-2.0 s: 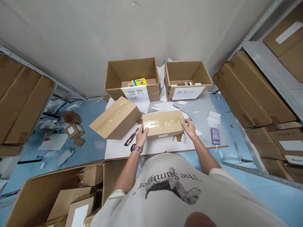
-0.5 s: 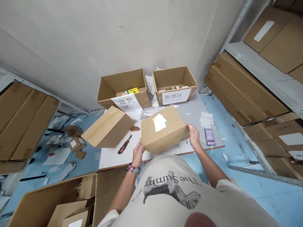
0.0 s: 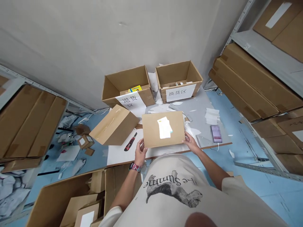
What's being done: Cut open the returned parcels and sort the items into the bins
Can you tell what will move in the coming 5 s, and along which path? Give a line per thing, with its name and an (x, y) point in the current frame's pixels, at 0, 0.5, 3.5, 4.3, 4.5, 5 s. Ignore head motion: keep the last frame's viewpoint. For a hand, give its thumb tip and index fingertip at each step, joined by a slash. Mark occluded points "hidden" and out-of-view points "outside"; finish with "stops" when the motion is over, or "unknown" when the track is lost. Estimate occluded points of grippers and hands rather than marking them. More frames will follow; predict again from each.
red and black utility knife: (131, 142) (131, 142) (187, 115) (154, 125) (154, 126) (187, 123)
left hand: (149, 148)/(144, 140) (142, 136)/(148, 136) (149, 135)/(138, 125) (147, 135)/(145, 132) (146, 135)/(144, 133) (144, 136)/(142, 132)
right hand: (182, 141)/(182, 131) (183, 129)/(180, 130) (181, 116)/(182, 113) (153, 126)/(145, 127) (154, 128)/(148, 129) (186, 124)/(178, 124)

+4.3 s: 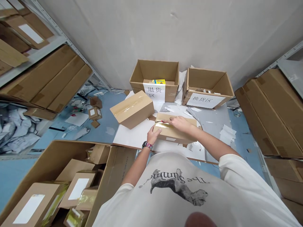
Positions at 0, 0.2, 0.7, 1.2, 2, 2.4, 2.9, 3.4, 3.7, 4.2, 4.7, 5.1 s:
red and black utility knife: (166, 122) (166, 122) (200, 131) (207, 134) (212, 131) (205, 138) (198, 132) (224, 128) (219, 133) (207, 136) (204, 133) (208, 132)
left hand: (160, 129)/(158, 125) (160, 129)/(157, 125) (157, 128)/(154, 124) (157, 126)/(154, 123) (176, 126)/(177, 114) (180, 123)/(181, 116) (180, 122)/(181, 116) (181, 123)/(182, 118) (184, 130)/(187, 124) (183, 140)/(187, 129) (182, 139)/(188, 128) (182, 139)/(188, 126)
right hand: (172, 123)/(163, 120) (172, 125)/(165, 123) (203, 132)/(194, 129) (215, 137)/(204, 132) (212, 136)/(210, 133) (209, 140)/(206, 133) (201, 135)/(198, 128) (223, 131)/(222, 125) (222, 133)/(217, 133) (209, 134)/(209, 139) (207, 132)/(206, 135) (208, 130)/(210, 134)

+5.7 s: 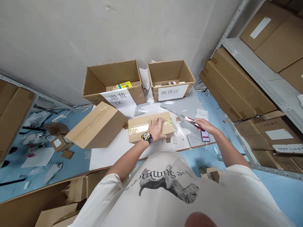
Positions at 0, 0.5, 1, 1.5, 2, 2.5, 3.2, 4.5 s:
taped cardboard parcel with white labels: (151, 127) (155, 127) (154, 130) (152, 129) (154, 128) (154, 129) (155, 128) (157, 136)
red and black utility knife: (192, 122) (134, 126) (120, 140) (119, 150) (113, 148) (121, 139) (123, 135) (123, 145)
left hand: (166, 135)/(165, 119) (137, 126)/(134, 122) (119, 141)/(123, 137) (120, 148)/(127, 146) (116, 149)/(119, 142) (123, 143)/(128, 136) (124, 139)/(129, 133) (124, 147)/(131, 142)
right hand: (192, 120)/(192, 123) (149, 134)/(146, 130) (148, 144)/(144, 132) (144, 133)/(145, 132) (148, 129)/(144, 117) (148, 126)/(143, 119) (149, 125)/(144, 121) (149, 130)/(145, 130)

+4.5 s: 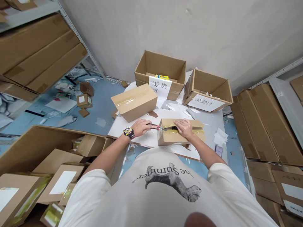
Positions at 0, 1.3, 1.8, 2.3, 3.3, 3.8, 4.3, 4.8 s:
taped cardboard parcel with white labels: (181, 132) (177, 133) (180, 112) (180, 116) (179, 125) (179, 124) (178, 124) (177, 122)
red and black utility knife: (152, 126) (149, 127) (149, 127) (146, 128) (185, 120) (174, 115) (191, 119) (213, 125)
left hand: (150, 128)/(157, 127) (163, 131)/(160, 127) (159, 127)/(160, 119) (146, 134)/(143, 130) (165, 124)/(159, 110) (166, 121)/(161, 117) (164, 119)/(162, 116) (162, 118)/(161, 117)
right hand: (176, 124)/(172, 123) (198, 128)/(194, 132) (199, 129)/(195, 126) unknown

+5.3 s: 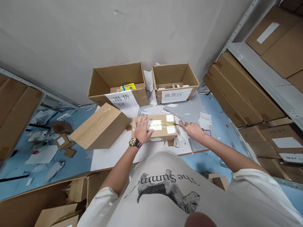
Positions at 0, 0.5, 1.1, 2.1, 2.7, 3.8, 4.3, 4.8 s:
taped cardboard parcel with white labels: (154, 128) (154, 127) (154, 127) (154, 129) (153, 127) (156, 128) (157, 131) (159, 132)
red and black utility knife: (183, 123) (185, 124) (187, 115) (168, 116) (184, 125) (192, 125) (124, 133) (122, 142)
left hand: (152, 129)/(149, 117) (160, 124)/(160, 115) (160, 123)/(161, 116) (166, 137)/(166, 125) (165, 137)/(167, 124) (172, 132)/(172, 120) (129, 137)/(130, 133) (126, 142)/(130, 140)
right hand: (187, 128)/(181, 125) (189, 127)/(183, 122) (189, 121)/(187, 114) (171, 121)/(167, 112) (180, 125)/(180, 125) (191, 121)/(191, 117) (147, 144)/(146, 132) (154, 148)/(149, 134)

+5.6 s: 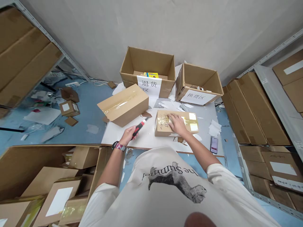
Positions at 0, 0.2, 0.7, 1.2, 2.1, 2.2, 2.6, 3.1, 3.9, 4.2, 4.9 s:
red and black utility knife: (139, 128) (133, 126) (148, 126) (141, 123) (136, 127) stops
long green product box: hidden hidden hidden hidden hidden hidden hidden (180, 125) (180, 125) (171, 127) (169, 125)
left hand: (137, 125)/(140, 126) (134, 128)/(134, 123) (147, 128)/(151, 124) (138, 128)/(139, 122) (165, 126)/(168, 125) (164, 126)/(170, 124) (167, 125)/(171, 114) (169, 126)/(167, 123) (159, 135)/(163, 115) (161, 137)/(163, 118) (161, 135)/(158, 133)
right hand: (169, 123)/(168, 116) (168, 124)/(168, 111) (169, 121)/(167, 114) (174, 117)/(171, 115) (225, 169)/(184, 173) (232, 165)/(193, 173) (178, 122)/(177, 121) (175, 141)/(174, 139) (186, 130)/(184, 126) (167, 129)/(165, 126) (166, 132)/(163, 124)

